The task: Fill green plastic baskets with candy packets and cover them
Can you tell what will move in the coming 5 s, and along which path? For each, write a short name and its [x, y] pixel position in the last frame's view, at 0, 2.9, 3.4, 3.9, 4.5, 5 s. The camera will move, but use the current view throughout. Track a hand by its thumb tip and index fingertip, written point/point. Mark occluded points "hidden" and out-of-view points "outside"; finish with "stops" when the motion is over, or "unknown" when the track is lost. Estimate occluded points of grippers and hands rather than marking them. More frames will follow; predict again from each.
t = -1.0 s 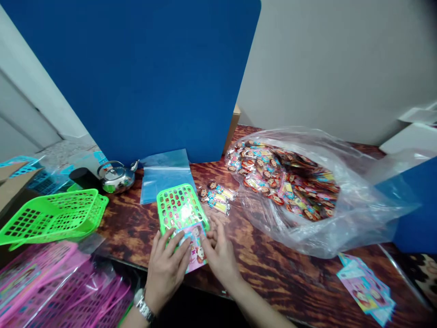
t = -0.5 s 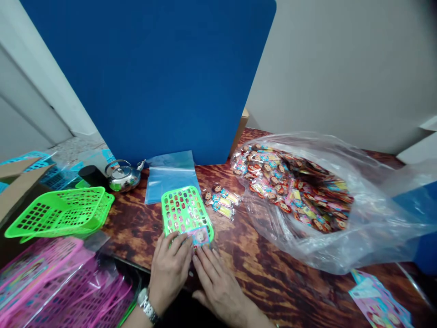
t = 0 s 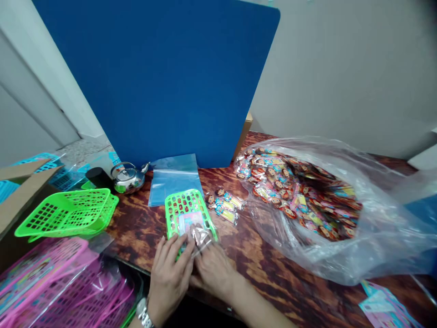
green lidded basket in clear bag: [190, 220] hidden hidden outside outside outside
pink cartoon label card: [191, 223] hidden hidden outside hidden hidden
right hand: [188, 276]/[187, 237] outside outside outside outside outside

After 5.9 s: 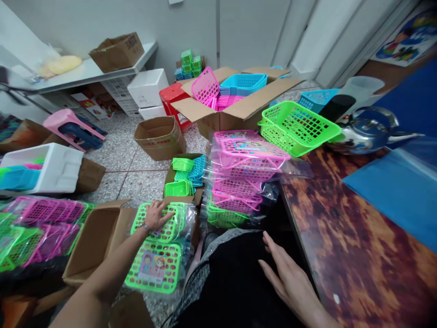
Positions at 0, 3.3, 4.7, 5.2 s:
right hand: [266, 259]/[265, 233] outside outside outside

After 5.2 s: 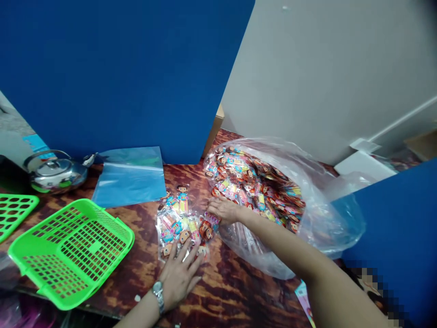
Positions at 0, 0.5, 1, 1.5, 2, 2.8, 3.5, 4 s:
bunch of cartoon candy packets: [184, 230] [176, 225] [199, 266] [187, 276] [182, 291] [178, 294] stops
left hand: [200, 273]/[205, 254] [170, 252]/[177, 237] [179, 277]/[188, 258] [176, 280]/[185, 263] [182, 294]/[182, 286] [184, 289]/[182, 285] [186, 289]/[182, 283] [183, 293]/[182, 281]
right hand: [219, 225]/[206, 211] [223, 227]/[214, 220] [204, 275]/[200, 250] [190, 276]/[185, 263] [175, 238]/[173, 239] [158, 213]/[152, 216] [156, 223]/[158, 224] [174, 214]/[170, 212]

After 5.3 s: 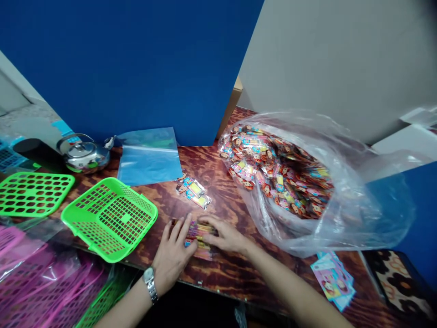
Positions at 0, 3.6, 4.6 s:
bunch of cartoon candy packets: [195, 237] [121, 223] [112, 219]
left hand: [195, 249]/[197, 242] [120, 227]/[129, 214] [186, 264]/[193, 254]
right hand: [203, 238]/[198, 224] [214, 185]/[209, 179] [203, 233]/[195, 234]

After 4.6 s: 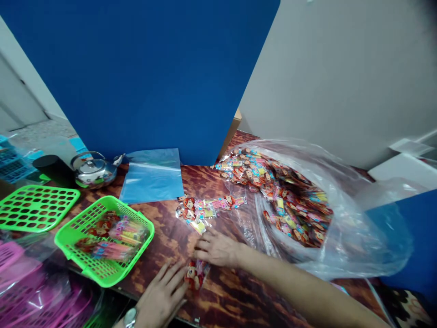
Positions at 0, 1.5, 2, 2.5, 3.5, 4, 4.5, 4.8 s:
bunch of cartoon candy packets: [195, 212] [192, 211] [195, 214] [195, 211] [191, 211] [191, 211] [192, 218] [185, 229]
right hand: [202, 257]/[194, 258] [192, 205]/[193, 192] [240, 209]/[234, 199] [204, 212]/[203, 201] [185, 211]/[192, 202] [191, 212]/[196, 205] [192, 227]/[198, 212] [194, 236]/[192, 224]

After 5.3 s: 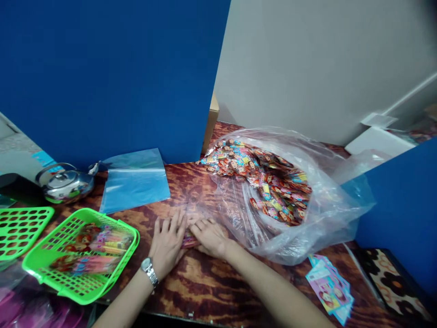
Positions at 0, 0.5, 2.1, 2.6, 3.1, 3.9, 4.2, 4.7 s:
bunch of cartoon candy packets: [188, 236] [193, 237] hidden hidden [188, 260] [194, 257] [195, 257] [193, 254]
few cartoon candy packets: hidden hidden [222, 203] [237, 199] [245, 200] [194, 205] [188, 213] [188, 234]
right hand: [197, 245]/[190, 228] [200, 227]/[194, 216] [230, 199]/[223, 194] [241, 195]/[238, 191] [265, 192]/[260, 194] [201, 198]/[199, 195] [186, 219]/[186, 212] [187, 228]/[181, 217]

